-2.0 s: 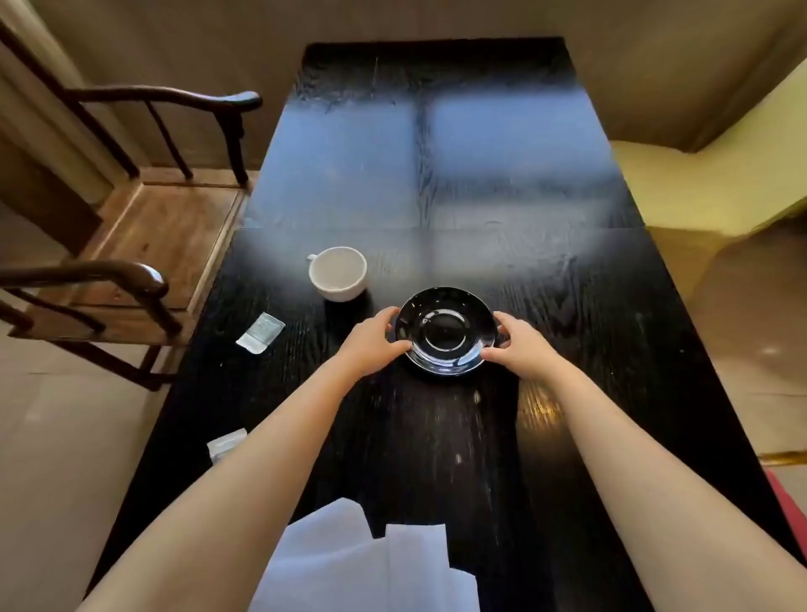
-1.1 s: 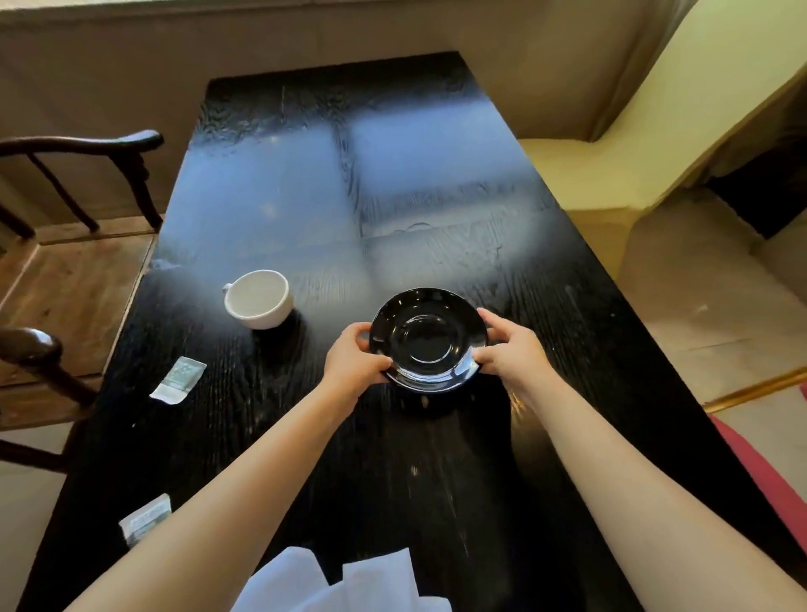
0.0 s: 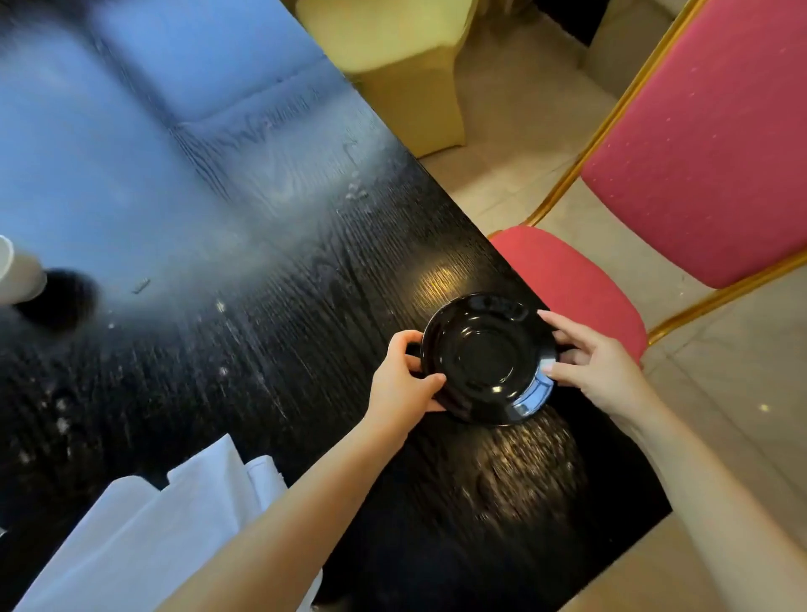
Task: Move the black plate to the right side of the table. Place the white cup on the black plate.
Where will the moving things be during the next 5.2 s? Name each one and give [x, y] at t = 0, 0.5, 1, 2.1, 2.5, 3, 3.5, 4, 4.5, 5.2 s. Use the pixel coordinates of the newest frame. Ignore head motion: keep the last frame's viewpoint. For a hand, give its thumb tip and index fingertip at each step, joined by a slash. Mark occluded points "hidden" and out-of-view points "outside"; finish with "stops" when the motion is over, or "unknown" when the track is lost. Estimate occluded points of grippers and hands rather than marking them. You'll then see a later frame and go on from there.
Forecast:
white cup: [13, 271] [13, 271] [13, 271] [13, 271] [13, 271] outside [74, 235] [369, 261] [531, 334] [496, 350]
left hand: [442, 374]/[428, 332] [446, 372]/[427, 335] [309, 321]/[311, 320] outside outside outside [21, 243]/[28, 232] [315, 245]/[318, 229] [479, 306]/[486, 294] [449, 319]/[460, 313]
right hand: [545, 371]/[540, 308] [540, 364]/[533, 310] [429, 307]/[426, 265] [27, 297]/[46, 251] [6, 315]/[1, 247] outside [54, 294]/[50, 211] [351, 326]/[378, 223] [514, 387]/[554, 305] [479, 401]/[522, 323]

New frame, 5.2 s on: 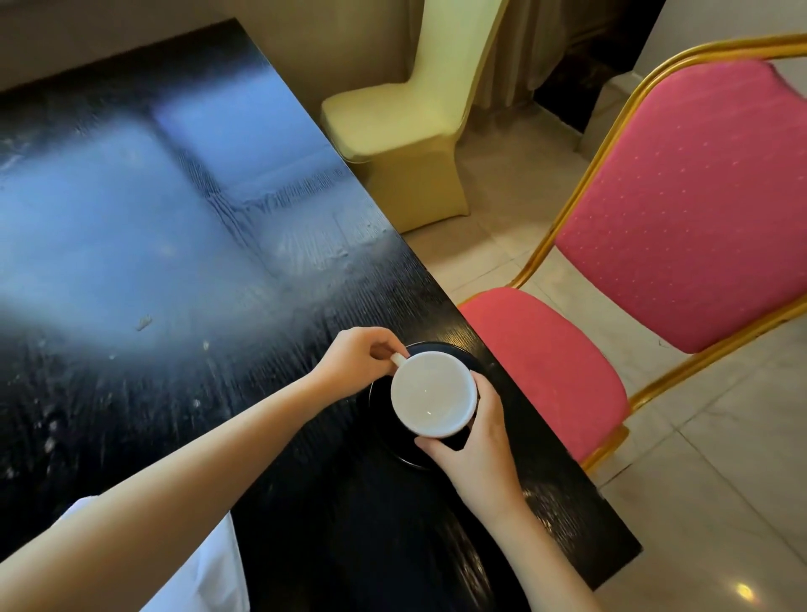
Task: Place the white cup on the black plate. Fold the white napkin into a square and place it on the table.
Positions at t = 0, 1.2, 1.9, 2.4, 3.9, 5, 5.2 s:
white cloth napkin: [195, 568] [195, 568] [247, 542] [239, 572] outside outside [36, 250]
left hand: [399, 364]/[408, 359] [45, 436]/[68, 419] outside outside unknown
right hand: [415, 443]/[459, 370] [194, 397]/[220, 342] [127, 532]/[138, 487] [54, 517]/[64, 526] unknown

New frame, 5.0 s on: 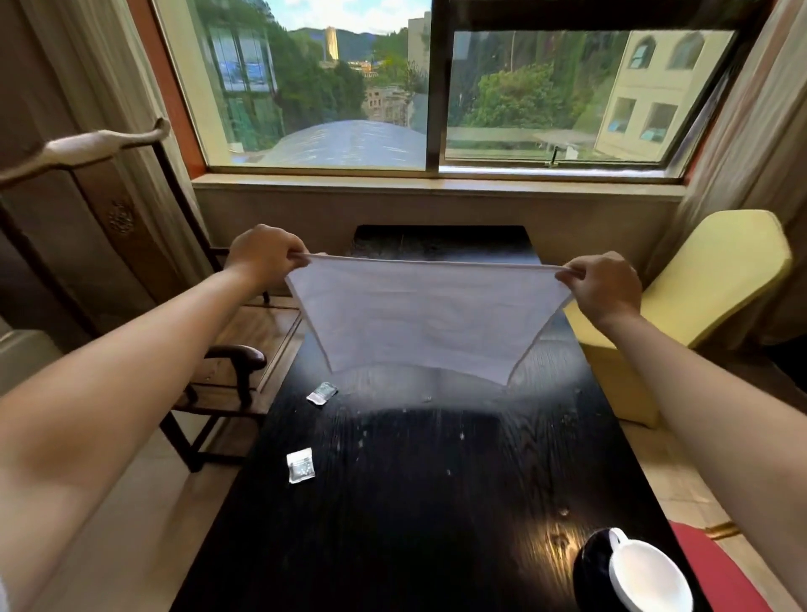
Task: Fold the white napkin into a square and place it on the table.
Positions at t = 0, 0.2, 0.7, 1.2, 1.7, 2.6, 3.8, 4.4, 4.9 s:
white cloth napkin: [426, 315] [435, 352] [423, 472] [419, 484] [412, 443] [407, 436] [415, 437] stops
left hand: [310, 257]/[306, 253] [309, 342]/[307, 338] [305, 548]/[310, 547] [298, 569]/[301, 562] [309, 427]/[311, 427] [325, 399]/[324, 403] [378, 422]/[364, 407] [372, 457]/[364, 439] [355, 460]/[345, 437]
right hand: [559, 270]/[566, 272] [559, 354]/[564, 350] [550, 542]/[543, 547] [546, 543]/[563, 558] [512, 419]/[511, 427] [494, 393]/[499, 401] [436, 415]/[438, 395] [464, 410]/[468, 390] [384, 459]/[386, 432]

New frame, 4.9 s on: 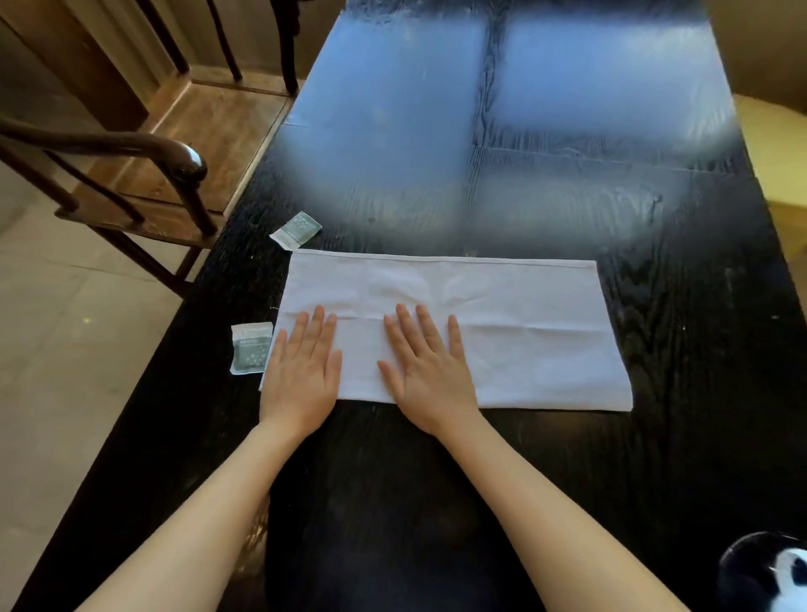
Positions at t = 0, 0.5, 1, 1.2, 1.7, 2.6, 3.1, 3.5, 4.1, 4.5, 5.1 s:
white cloth napkin: [444, 331] [442, 330] [447, 330] [444, 329] [440, 330] [444, 291] [444, 288] [442, 289] [439, 287] [442, 288] [450, 288]
left hand: [337, 352]/[325, 309] [391, 345]/[371, 307] [392, 365]/[377, 319] [370, 392]/[365, 335] [271, 375]/[312, 351] [293, 250]/[292, 278] [311, 238]/[299, 253] [316, 240]/[292, 243] [394, 279]/[386, 244] [372, 291]/[361, 250] [297, 299]/[344, 262]
right hand: [386, 357]/[393, 310] [520, 356]/[532, 308] [521, 358]/[526, 311] [530, 379]/[527, 324] [576, 410]/[562, 357] [608, 275]/[595, 294] [598, 259]/[604, 277] [598, 284]/[602, 286] [434, 288]/[436, 255] [523, 295]/[527, 257] [582, 334]/[578, 295]

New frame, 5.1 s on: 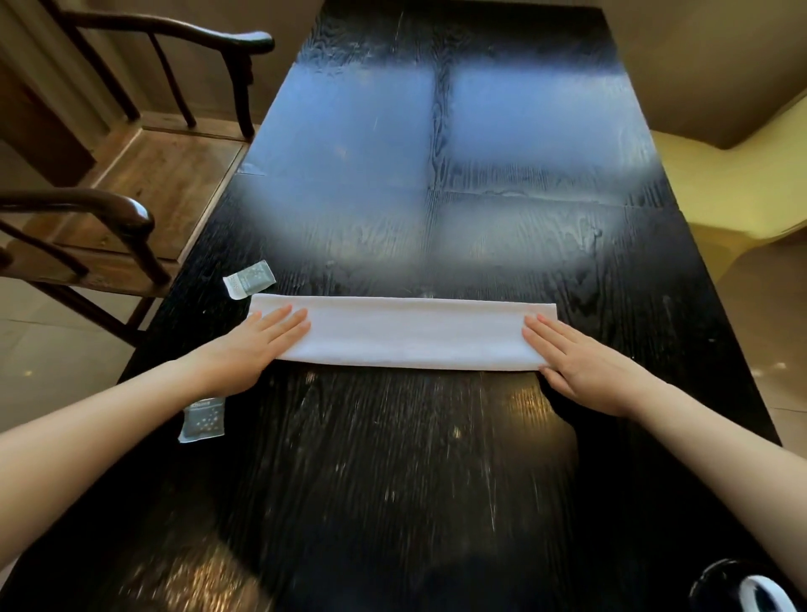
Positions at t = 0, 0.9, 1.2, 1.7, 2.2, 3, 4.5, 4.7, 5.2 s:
white cloth napkin: [410, 332] [407, 341] [415, 376] [415, 374] [391, 376] [362, 374] [376, 374] [374, 373] [363, 372]
left hand: [253, 353]/[301, 312] [235, 316]/[241, 308] [262, 364]/[254, 341] [405, 388]/[399, 341] [401, 386]/[398, 338] [435, 379]/[422, 340] [420, 359]/[415, 319] [416, 361]/[406, 320] [266, 366]/[243, 325]
right hand: [540, 369]/[534, 330] [575, 335]/[565, 332] [568, 367]/[571, 354] [582, 357]/[566, 352] [514, 358]/[502, 341] [451, 370]/[446, 333] [457, 399]/[479, 330] [454, 403]/[477, 329] [411, 388]/[409, 337]

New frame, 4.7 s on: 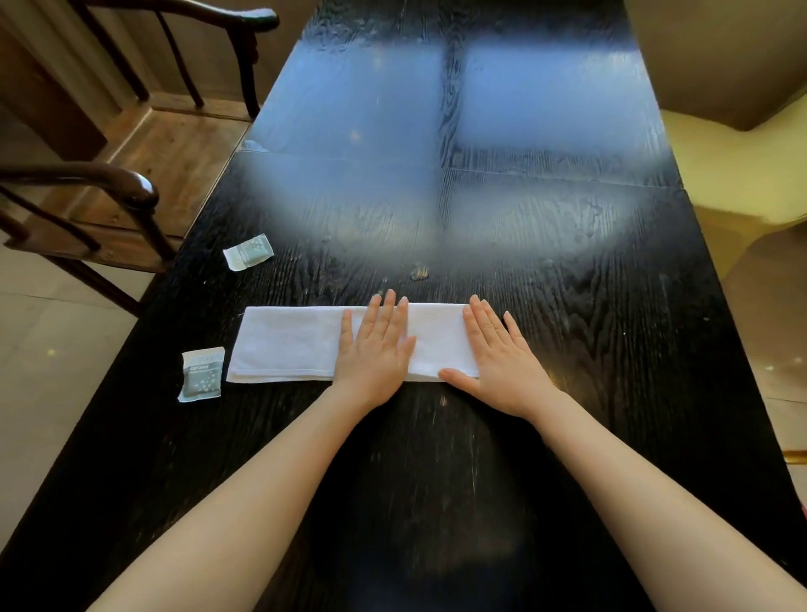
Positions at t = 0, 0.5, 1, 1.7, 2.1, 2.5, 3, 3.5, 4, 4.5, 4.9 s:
white cloth napkin: [366, 342] [355, 341] [358, 341] [396, 363] [396, 373] [387, 390] [387, 390] [377, 393] [390, 387] [390, 380] [408, 402]
left hand: [407, 332]/[399, 292] [262, 334]/[241, 294] [269, 322]/[273, 316] [399, 342]/[397, 329] [388, 384]/[386, 352] [376, 396]/[363, 375] [372, 345]/[366, 325] [343, 374]/[311, 330] [352, 346]/[343, 333] [344, 343]/[346, 324] [374, 369]/[380, 354]
right hand: [441, 371]/[469, 303] [399, 356]/[401, 309] [400, 359]/[410, 305] [407, 399]/[431, 335] [400, 417]/[428, 372] [401, 375]/[395, 344] [398, 374]/[395, 342] [397, 374]/[393, 340] [375, 414]/[420, 353] [367, 403]/[422, 348] [436, 378]/[446, 345]

